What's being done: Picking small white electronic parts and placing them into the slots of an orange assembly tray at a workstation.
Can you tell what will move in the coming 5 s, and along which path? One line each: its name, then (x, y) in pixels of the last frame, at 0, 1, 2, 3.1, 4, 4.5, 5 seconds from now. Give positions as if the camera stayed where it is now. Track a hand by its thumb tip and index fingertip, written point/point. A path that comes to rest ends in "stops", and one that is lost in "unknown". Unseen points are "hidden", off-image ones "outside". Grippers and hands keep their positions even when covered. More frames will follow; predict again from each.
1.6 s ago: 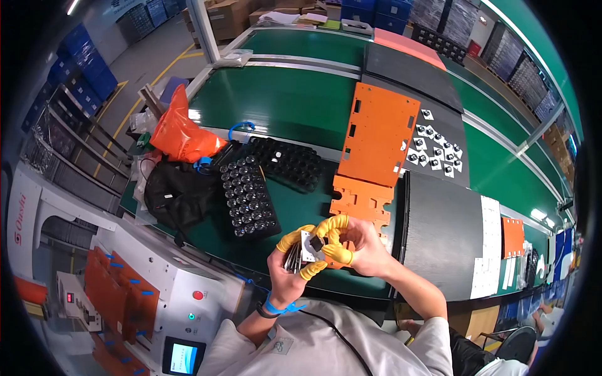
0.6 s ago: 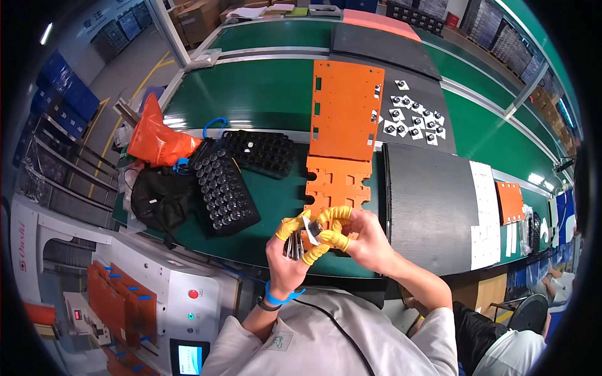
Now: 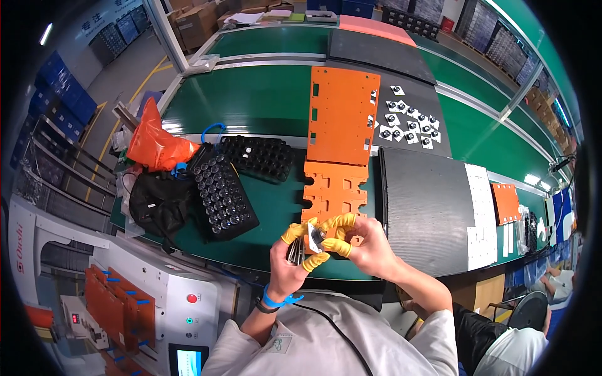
white square plate: (314, 238) (327, 241) (340, 229) (355, 186) (360, 185) stops
white square plate: hidden hidden hidden hidden (270, 264) (271, 251) (274, 234)
stack of white square plates: (296, 251) (306, 252) (320, 248) (286, 244) (273, 267) (273, 256) (272, 242)
small black lens cap: (319, 236) (331, 239) hidden hidden hidden hidden hidden
left hand: (327, 252)/(313, 226) (335, 256)/(324, 230) (331, 244)/(332, 219) (297, 234)/(309, 222) (258, 252)/(278, 243) (257, 241)/(279, 232) (260, 231)/(282, 219)
right hand: (324, 244)/(325, 232) (338, 247)/(337, 233) (349, 221)/(350, 220) (363, 185)/(371, 196) (234, 173)/(233, 160) (231, 155)/(228, 148) (289, 227)/(286, 213)

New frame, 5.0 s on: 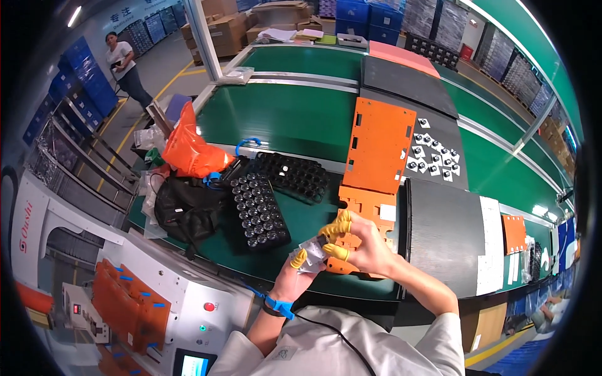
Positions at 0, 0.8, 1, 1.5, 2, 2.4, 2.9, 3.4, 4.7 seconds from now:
white square plate: (312, 252) (327, 251) (328, 255) (343, 267) (395, 231) (384, 233) stops
white square plate: hidden hidden hidden hidden (345, 277) (339, 272) (319, 267) (292, 277) (378, 256)
stack of white square plates: (307, 259) (316, 260) (316, 263) (334, 282) (342, 280) (336, 276) (318, 272) (291, 281) (357, 258)
small black lens cap: (322, 241) (335, 242) (335, 249) (348, 265) hidden hidden hidden hidden hidden
left hand: (297, 248)/(316, 238) (324, 251)/(329, 238) (324, 255)/(330, 244) (322, 252)/(347, 259) (341, 258)/(364, 264) (334, 254)/(355, 262) (316, 255)/(334, 247) (278, 263)/(299, 265) (367, 262)/(374, 243)
right hand: (330, 246)/(328, 233) (343, 249)/(341, 237) (345, 260)/(344, 245) (359, 277)/(354, 256) (401, 229)/(403, 231) (393, 234)/(392, 242) (376, 226)/(389, 231) (275, 243)/(283, 231) (386, 262)/(389, 247)

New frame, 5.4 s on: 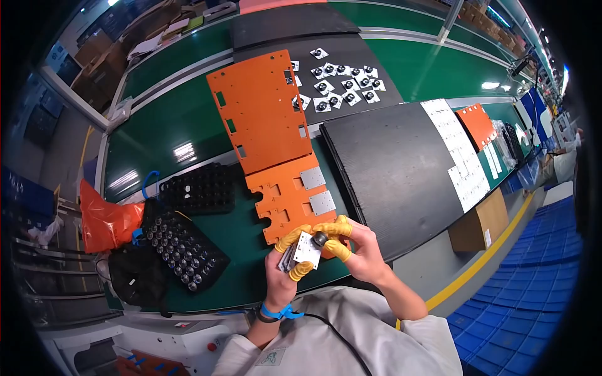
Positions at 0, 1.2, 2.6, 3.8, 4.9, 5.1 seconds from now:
white square plate: (308, 249) (319, 264) (331, 230) stops
white square plate: hidden hidden (265, 288) (261, 280) (272, 276) (279, 276)
stack of white square plates: (288, 259) (307, 282) (264, 293) (261, 296) (265, 292) (271, 290)
small black lens cap: (320, 240) (324, 259) hidden hidden hidden hidden
small black lens cap: hidden hidden hidden (256, 271) (277, 274) (284, 273)
left hand: (312, 262)/(304, 229) (294, 255)/(324, 251) (250, 280)/(266, 265) (245, 283)/(262, 260) (281, 290)/(266, 256) (288, 290)/(272, 256)
right hand: (325, 245)/(318, 228) (334, 272)/(329, 251) (242, 250)/(249, 238) (261, 278)/(260, 264) (286, 282)/(282, 266) (291, 282)/(286, 265)

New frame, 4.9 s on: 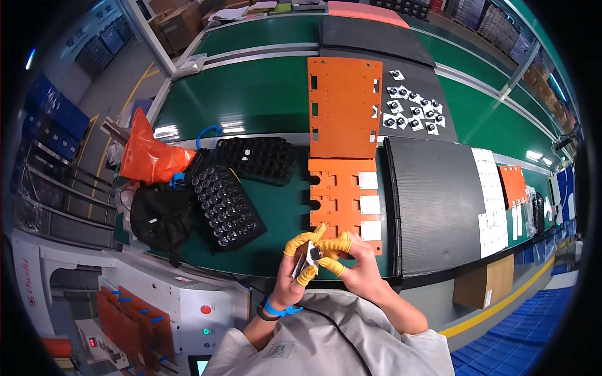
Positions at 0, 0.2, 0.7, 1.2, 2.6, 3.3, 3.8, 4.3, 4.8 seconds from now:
white square plate: (310, 254) (317, 255) (333, 262) (344, 261) (332, 217) (309, 180) (311, 180) (318, 179) (318, 181)
stack of white square plates: (298, 266) (304, 266) (320, 273) (330, 275) hidden hidden hidden hidden hidden
small black lens cap: (316, 253) (323, 254) (337, 261) (347, 260) hidden hidden hidden hidden hidden
left hand: (315, 268)/(310, 234) (321, 270)/(315, 236) (338, 277)/(332, 242) (347, 271)/(342, 244) (323, 211)/(320, 208) (302, 177)/(295, 182) (302, 177)/(296, 181) (310, 180)/(299, 180) (304, 230)/(322, 222)
right hand: (322, 263)/(323, 247) (326, 264)/(327, 247) (340, 270)/(343, 252) (353, 271)/(354, 257) (345, 225)/(344, 204) (370, 238)/(365, 216) (363, 242)/(359, 221) (351, 251)/(348, 230) (320, 259)/(318, 229)

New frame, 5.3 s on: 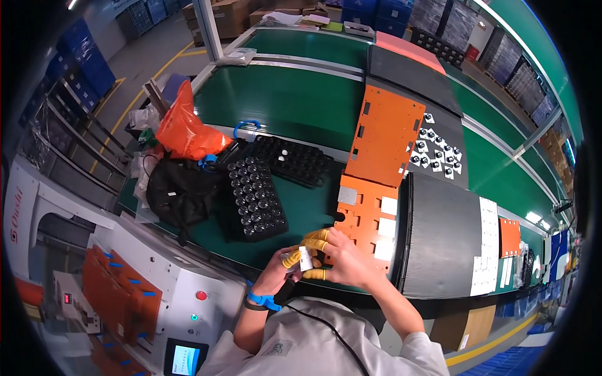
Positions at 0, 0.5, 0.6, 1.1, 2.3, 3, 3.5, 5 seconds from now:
white square plate: (306, 258) (303, 268) (302, 266) (300, 263) (319, 261) (330, 270) (344, 267) (339, 217)
white square plate: hidden hidden hidden (278, 272) (297, 269) (308, 273) (323, 279) hidden
small black lens cap: hidden hidden hidden (297, 249) (322, 255) (332, 264) (342, 261) hidden
left hand: (297, 251)/(312, 251) (296, 266)/(303, 261) (295, 265)/(302, 260) (294, 266)/(291, 246) (316, 265)/(315, 247) (325, 272)/(328, 254) (328, 264)/(336, 264) (332, 218)/(324, 217)
right hand: (309, 270)/(309, 242) (267, 210)/(270, 198) (266, 209)/(270, 197) (303, 254)/(305, 242) (328, 259)/(324, 247) (338, 271)/(333, 255) (347, 282)/(350, 255) (359, 265)/(364, 244)

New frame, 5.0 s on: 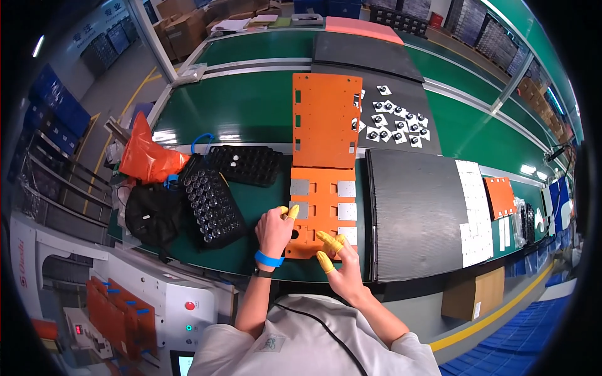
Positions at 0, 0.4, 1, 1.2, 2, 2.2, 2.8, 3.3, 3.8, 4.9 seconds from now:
white square plate: hidden hidden (248, 261) (241, 261) (224, 260) (223, 259) (229, 261) (240, 256) (257, 262) (293, 235)
small black lens cap: hidden hidden hidden hidden (226, 249) (228, 253) (231, 255) (244, 255) (259, 256) hidden
left hand: (292, 212)/(285, 212) (289, 225)/(284, 216) (248, 267)/(255, 247) (240, 267)/(245, 250) (231, 271)/(223, 243) (238, 273)/(222, 244) (217, 259)/(237, 251) (239, 263)/(242, 248) (246, 259)/(260, 247) (288, 230)/(279, 233)
right hand: (319, 256)/(319, 234) (312, 263)/(316, 235) (251, 274)/(237, 232) (226, 219)/(228, 205) (229, 254)/(229, 242) (233, 262)/(230, 247) (242, 262)/(236, 246) (256, 260)/(246, 247) (266, 275)/(256, 249) (319, 253)/(317, 235)

